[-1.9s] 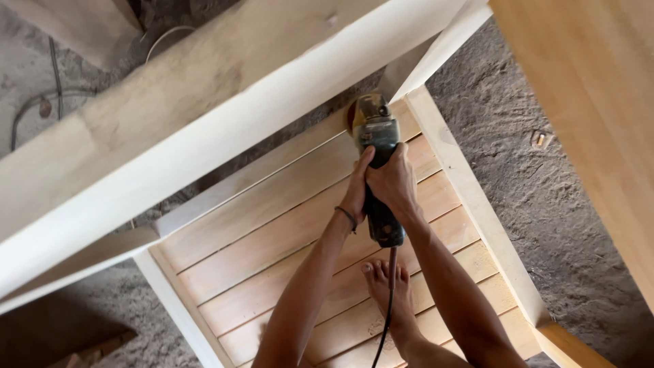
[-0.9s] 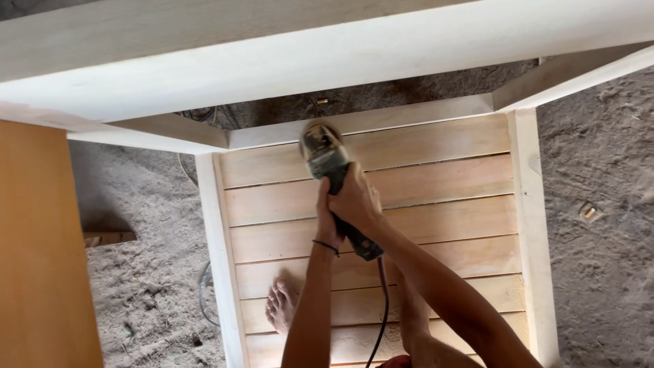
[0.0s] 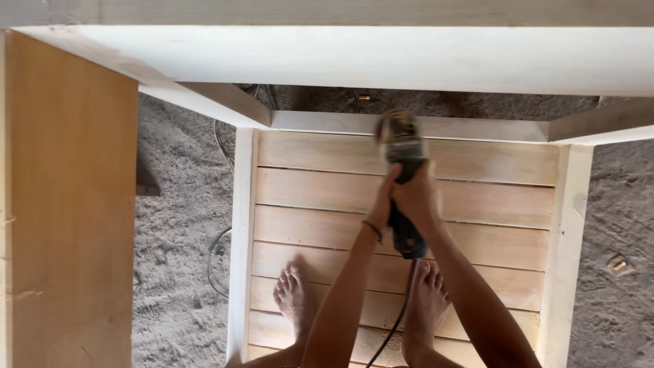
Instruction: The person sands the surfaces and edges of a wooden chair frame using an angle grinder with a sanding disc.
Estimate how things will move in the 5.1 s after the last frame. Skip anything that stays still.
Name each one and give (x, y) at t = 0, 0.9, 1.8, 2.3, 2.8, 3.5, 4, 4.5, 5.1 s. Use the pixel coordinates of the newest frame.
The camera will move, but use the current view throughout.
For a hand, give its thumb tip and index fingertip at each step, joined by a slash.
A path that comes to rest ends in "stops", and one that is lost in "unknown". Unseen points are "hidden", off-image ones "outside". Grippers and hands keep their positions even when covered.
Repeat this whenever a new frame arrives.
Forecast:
corded angle grinder with sanding disc: (405, 168) (500, 189) (582, 232) (599, 236) outside outside outside outside outside
left hand: (397, 167)/(418, 169) (488, 185)/(490, 191) (597, 264)/(541, 221) (626, 277)/(584, 232) outside outside outside outside outside
right hand: (393, 178)/(416, 165) (486, 189)/(512, 196) (572, 235)/(551, 226) (552, 222)/(566, 218) (636, 142)/outside (614, 155)/(626, 150) (617, 157)/(633, 152) outside (625, 157)/(632, 153)

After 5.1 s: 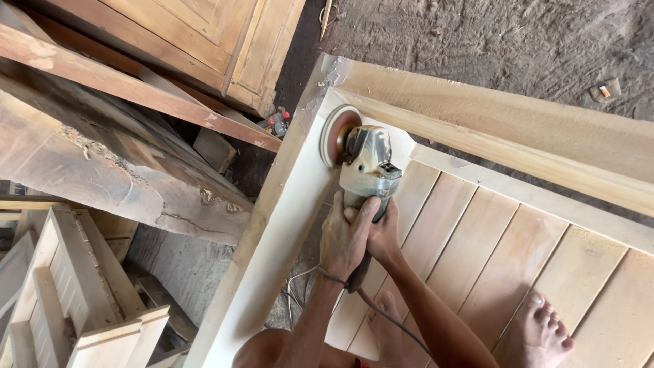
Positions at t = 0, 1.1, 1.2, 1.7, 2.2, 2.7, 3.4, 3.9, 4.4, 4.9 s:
corded angle grinder with sanding disc: (367, 188) (386, 193) (392, 192) (402, 168) (393, 171) (403, 192) (408, 172) (411, 184) (402, 193) (392, 197)
left hand: (376, 201)/(354, 194) (397, 201)/(371, 200) (403, 198)/(377, 199) (413, 172)/(383, 173) (403, 178)/(373, 178) (415, 196)/(384, 195) (422, 175)/(390, 178) (431, 178)/(399, 176) (414, 197)/(384, 198) (404, 202)/(377, 199)
right hand: (350, 211)/(365, 191) (371, 207)/(376, 200) (377, 206)/(381, 199) (386, 179)/(387, 175) (375, 186)/(382, 177) (389, 203)/(388, 199) (394, 185)/(395, 182) (411, 187)/(404, 185) (388, 204)/(388, 203) (375, 210)/(384, 199)

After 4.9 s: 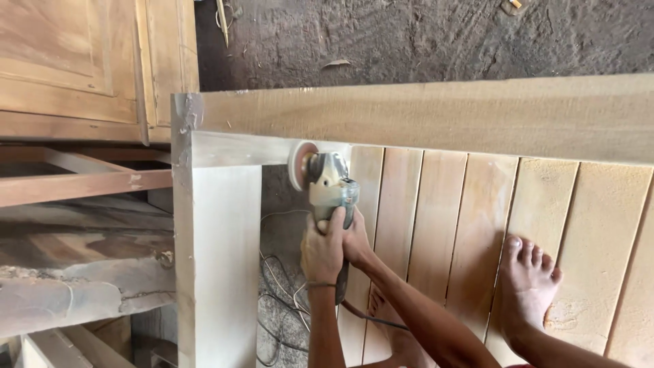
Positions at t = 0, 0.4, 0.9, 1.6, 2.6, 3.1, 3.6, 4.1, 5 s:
corded angle grinder with sanding disc: (332, 202) (355, 191) (359, 188) (335, 198) (423, 174) (423, 173) (375, 162) (371, 168) (398, 172)
left hand: (340, 209)/(319, 209) (364, 194)/(337, 201) (369, 190)/(344, 195) (342, 205)/(320, 209) (409, 176)/(432, 176) (411, 175)/(433, 169) (359, 162)/(386, 157) (355, 172)/(379, 166) (384, 174)/(410, 166)
right hand: (320, 222)/(327, 205) (346, 206)/(346, 203) (353, 201)/(351, 200) (324, 216)/(329, 204) (401, 190)/(438, 179) (401, 188)/(438, 177) (352, 178)/(386, 162) (349, 184)/(381, 171) (374, 187)/(409, 173)

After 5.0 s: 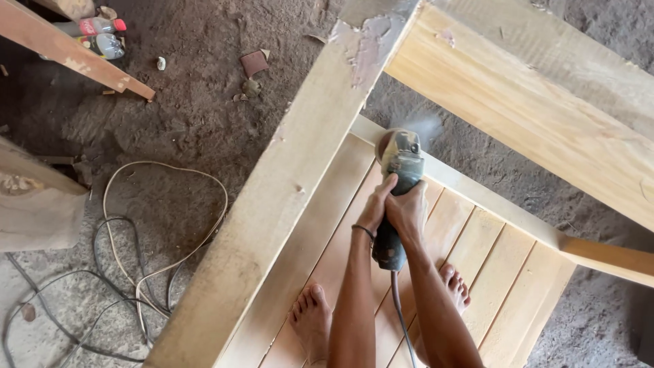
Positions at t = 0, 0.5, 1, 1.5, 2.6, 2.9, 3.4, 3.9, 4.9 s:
corded angle grinder with sanding disc: (402, 180) (449, 211) (388, 182) (486, 237) (512, 253) (543, 257) (541, 266) (467, 233) (424, 209)
left hand: (393, 176)/(402, 179) (446, 207)/(443, 213) (379, 180)/(389, 180) (486, 234)/(488, 239) (511, 234)/(504, 247) (550, 237)/(536, 248) (549, 251)/(534, 257) (452, 221)/(458, 228) (417, 209)/(435, 215)
right hand: (380, 185)/(410, 185) (426, 212)/(455, 220) (374, 186)/(401, 188) (471, 238)/(492, 246) (507, 246)/(515, 264) (542, 246)/(546, 266) (532, 260)/(540, 277) (466, 234)/(482, 243) (411, 211)/(436, 213)

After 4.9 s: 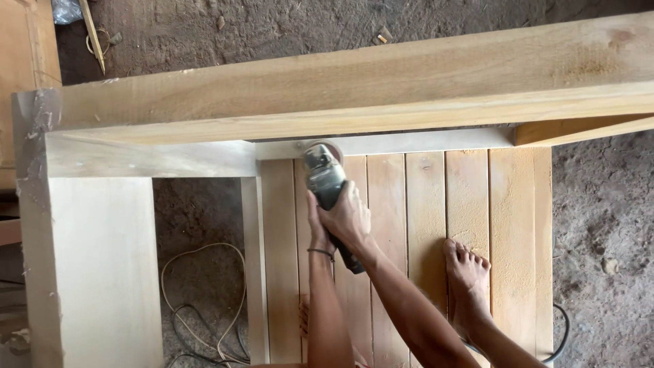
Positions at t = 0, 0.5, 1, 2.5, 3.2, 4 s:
corded angle grinder with sanding disc: (329, 192) (414, 188) (290, 256) outside outside outside
left hand: (317, 198)/(351, 188) (397, 180)/(409, 186) (286, 277)/(280, 254) outside outside outside
right hand: (312, 203)/(345, 189) (390, 198)/(423, 191) (278, 279)/(284, 250) outside outside outside

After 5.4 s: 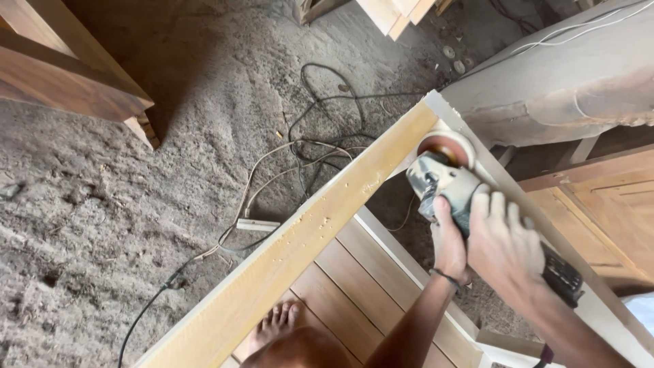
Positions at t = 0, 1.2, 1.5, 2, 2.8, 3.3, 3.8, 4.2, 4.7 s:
corded angle grinder with sanding disc: (466, 204) (456, 210) (467, 212) (447, 212) (447, 215) (456, 212) (434, 215) (432, 212) (478, 212)
left hand: (436, 200)/(458, 195) (432, 210)/(450, 202) (447, 213)/(456, 205) (423, 211)/(436, 199) (425, 217)/(435, 209) (441, 216)/(452, 209) (409, 217)/(429, 209) (406, 215)/(425, 205) (468, 215)/(473, 203)
right hand: (480, 216)/(491, 190) (470, 228)/(481, 201) (475, 230)/(491, 204) (457, 229)/(469, 201) (454, 231)/(465, 207) (465, 228)/(480, 207) (445, 231)/(452, 206) (441, 232)/(448, 204) (484, 227)/(505, 208)

